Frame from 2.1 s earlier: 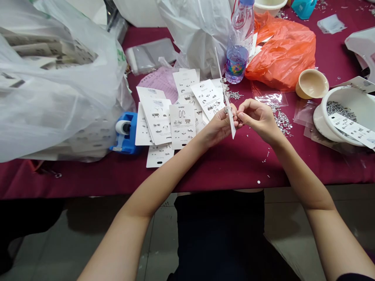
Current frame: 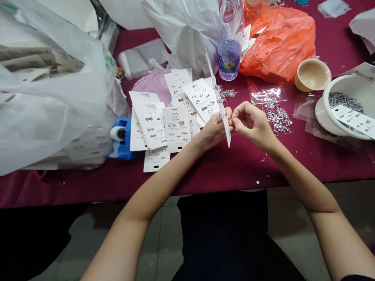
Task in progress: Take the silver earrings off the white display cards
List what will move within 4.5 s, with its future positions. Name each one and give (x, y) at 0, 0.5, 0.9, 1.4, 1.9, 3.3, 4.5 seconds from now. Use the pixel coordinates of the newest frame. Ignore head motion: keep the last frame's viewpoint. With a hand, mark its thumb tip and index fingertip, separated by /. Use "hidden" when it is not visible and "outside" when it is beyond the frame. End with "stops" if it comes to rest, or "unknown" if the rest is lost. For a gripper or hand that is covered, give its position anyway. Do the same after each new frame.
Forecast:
white earring display card: (219, 101) (219, 107) (225, 110) (256, 72) (300, 52) (257, 79) (237, 93)
left hand: (237, 124)/(225, 120) (237, 125)/(224, 122) (237, 124)/(228, 120) (239, 97)/(230, 94) (235, 117)/(235, 121) (237, 114)/(233, 111) (233, 116)/(234, 109)
right hand: (228, 121)/(234, 120) (231, 125)/(235, 124) (231, 126)/(236, 126) (255, 100)/(246, 82) (286, 74)/(280, 63) (247, 101)/(243, 84) (229, 120)/(224, 99)

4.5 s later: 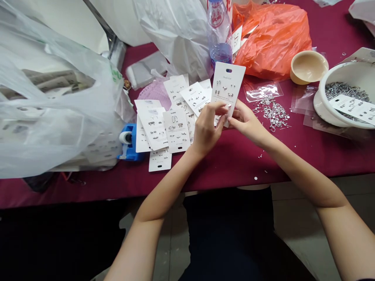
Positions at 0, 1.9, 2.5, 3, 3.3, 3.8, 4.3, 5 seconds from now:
white earring display card: (226, 92) (271, 54) (263, 95) (257, 107) (257, 107) (251, 107) (245, 112) (238, 112)
left hand: (225, 114)/(225, 107) (251, 121)/(252, 120) (226, 112)/(220, 112) (227, 118)/(225, 123) (229, 120)/(226, 123) (229, 120)/(226, 123) (228, 126)/(226, 128) (235, 127)/(222, 129)
right hand: (220, 118)/(216, 99) (266, 74)/(268, 73) (242, 114)/(241, 112) (240, 114)/(235, 123) (237, 116)/(234, 123) (232, 120)/(232, 122) (228, 126)/(232, 123) (225, 134)/(233, 123)

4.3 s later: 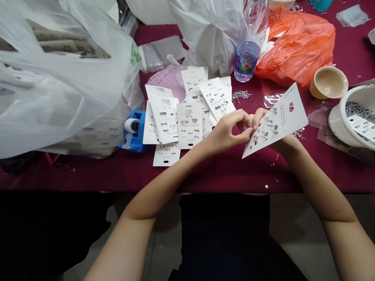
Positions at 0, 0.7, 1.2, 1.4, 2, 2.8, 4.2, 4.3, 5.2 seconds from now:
white earring display card: (278, 120) (269, 118) (267, 122) (267, 123) (270, 117) (278, 116) (264, 119) (259, 110) (369, 66)
left hand: (251, 131)/(249, 132) (264, 134)/(243, 133) (259, 131)/(240, 132) (253, 134)/(240, 132) (263, 127)/(247, 128) (262, 129)/(248, 130) (259, 135)/(249, 131) (258, 128)/(250, 122) (262, 121)/(261, 122)
right hand: (259, 132)/(257, 128) (253, 139)/(257, 129) (249, 136)/(256, 128) (249, 140)/(255, 131) (252, 137)/(257, 125) (253, 133)/(262, 128) (248, 137)/(254, 126) (251, 129)/(255, 119) (309, 82)/(323, 90)

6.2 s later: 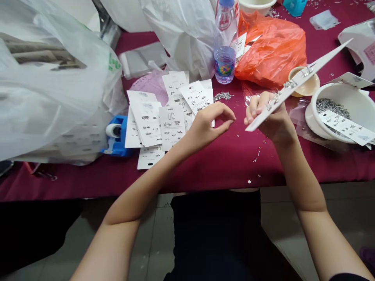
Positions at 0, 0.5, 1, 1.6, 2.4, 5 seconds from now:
white earring display card: (293, 86) (269, 103) (250, 116) (250, 124) (253, 127) (204, 93)
left hand: (233, 122)/(233, 123) (231, 132)/(222, 128) (231, 131)/(218, 129) (230, 134)/(216, 131) (227, 138)/(224, 139) (190, 78)/(187, 77)

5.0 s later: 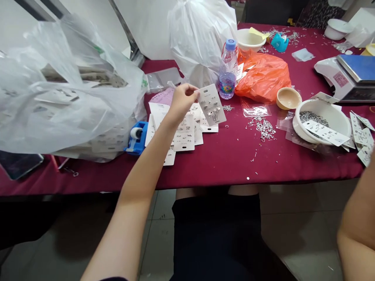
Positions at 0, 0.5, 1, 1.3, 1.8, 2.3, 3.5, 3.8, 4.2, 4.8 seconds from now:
white earring display card: hidden (264, 95) (274, 95) (271, 96) (260, 102) (250, 107) (247, 108) (247, 108) (246, 108) (242, 110)
small silver earring: hidden hidden hidden hidden (231, 112) (232, 133) (226, 128) (227, 127) (230, 129) (231, 124)
left hand: (201, 93)/(199, 93) (230, 93)/(233, 96) (228, 110)/(232, 111) (227, 106)/(231, 108) (228, 112)/(228, 111) (229, 134)/(229, 135) (223, 135)/(223, 137) (220, 131)/(223, 133) (229, 130)/(229, 128) (228, 124)/(229, 125)

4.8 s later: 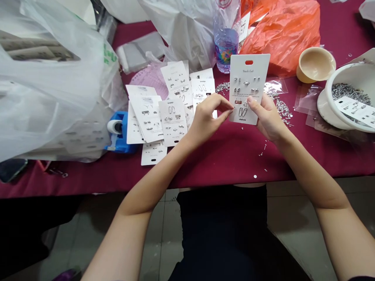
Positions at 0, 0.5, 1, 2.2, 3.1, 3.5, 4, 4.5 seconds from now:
white earring display card: (248, 88) (246, 88) (247, 89) (229, 103) (232, 98) (231, 96) (229, 94) (216, 93)
left hand: (230, 110)/(231, 110) (234, 111)/(230, 111) (234, 104)/(225, 104) (234, 112)/(233, 117) (233, 111)/(237, 111) (232, 110)/(237, 110) (231, 109)/(235, 111) (229, 106)/(221, 111)
right hand: (249, 93)/(236, 88) (246, 98)/(235, 92) (246, 95)/(235, 91) (285, 100)/(288, 100) (284, 112)/(281, 115) (258, 126)/(257, 129) (252, 129)/(252, 132) (256, 129)/(256, 132)

